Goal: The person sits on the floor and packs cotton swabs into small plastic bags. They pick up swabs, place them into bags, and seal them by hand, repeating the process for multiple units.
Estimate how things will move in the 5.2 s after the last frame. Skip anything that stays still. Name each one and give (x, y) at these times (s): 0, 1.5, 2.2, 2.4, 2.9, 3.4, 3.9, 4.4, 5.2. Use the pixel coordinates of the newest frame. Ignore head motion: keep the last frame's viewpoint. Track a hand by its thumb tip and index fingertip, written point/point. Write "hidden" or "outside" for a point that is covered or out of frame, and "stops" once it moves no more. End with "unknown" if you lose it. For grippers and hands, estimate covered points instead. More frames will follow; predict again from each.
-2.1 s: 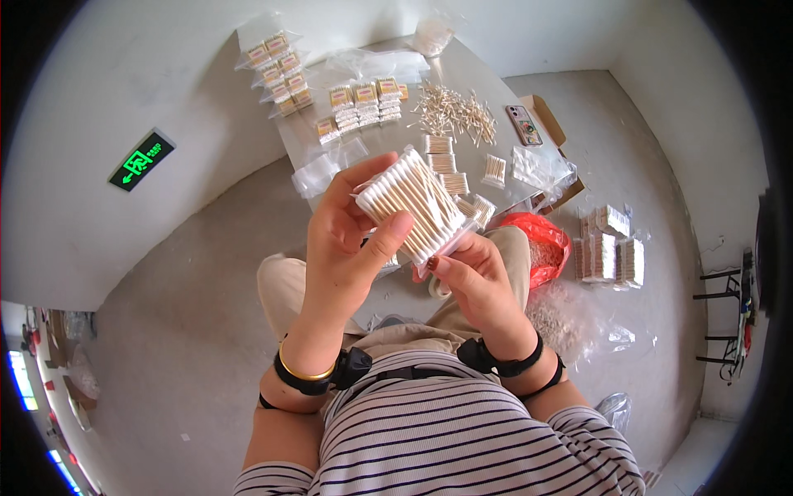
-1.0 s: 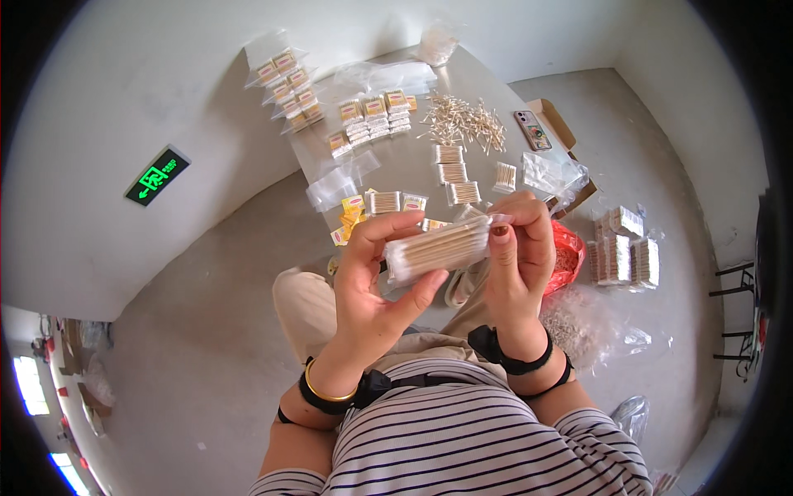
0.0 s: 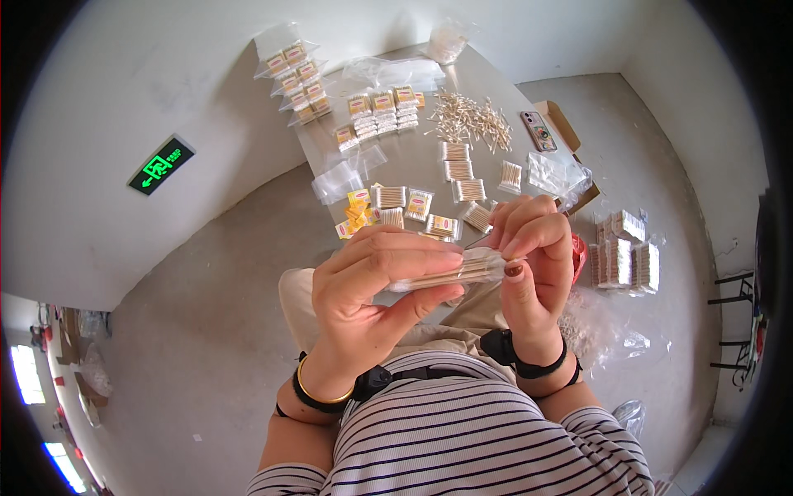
clear bag of cotton swabs: (449, 270) (479, 262) (462, 263) (464, 272) (473, 262) (480, 282) (485, 290) (468, 272) (439, 308)
left hand: (460, 292)/(451, 260) (484, 268)/(505, 213) (463, 275)/(489, 220) (471, 280)/(491, 227) (436, 283)/(442, 259) (461, 313)/(452, 282) (469, 317)/(454, 297) (450, 284)/(438, 267) (458, 306)/(461, 282)
right hand: (502, 266)/(507, 246) (496, 213)/(483, 204) (496, 285)/(500, 233) (481, 290)/(482, 245) (489, 288)/(489, 230) (438, 282)/(420, 248) (445, 284)/(421, 259) (427, 275)/(412, 247) (431, 295)/(428, 269)

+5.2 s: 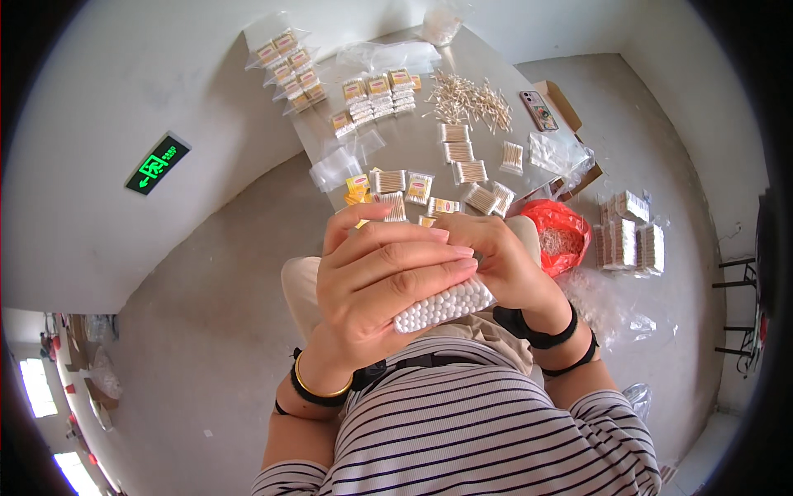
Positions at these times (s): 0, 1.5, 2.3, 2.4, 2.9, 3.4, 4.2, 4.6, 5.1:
clear bag of cotton swabs: (441, 295) (452, 298) (445, 286) (445, 284) (442, 275) (448, 280) (451, 298) (450, 297) (445, 272)
left hand: (461, 293)/(463, 268) (457, 311)/(451, 278) (451, 291)/(445, 247) (450, 287)/(444, 245) (449, 270)/(426, 232) (447, 282)/(443, 258) (464, 315)/(446, 282) (464, 309)/(444, 279) (450, 289)/(435, 244)
right hand: (433, 281)/(429, 254) (474, 313)/(471, 274) (477, 274)/(466, 239) (476, 270)/(464, 236) (471, 249)/(459, 224) (468, 294)/(470, 251) (468, 319)/(469, 276) (466, 317)/(470, 271) (467, 286)/(468, 247)

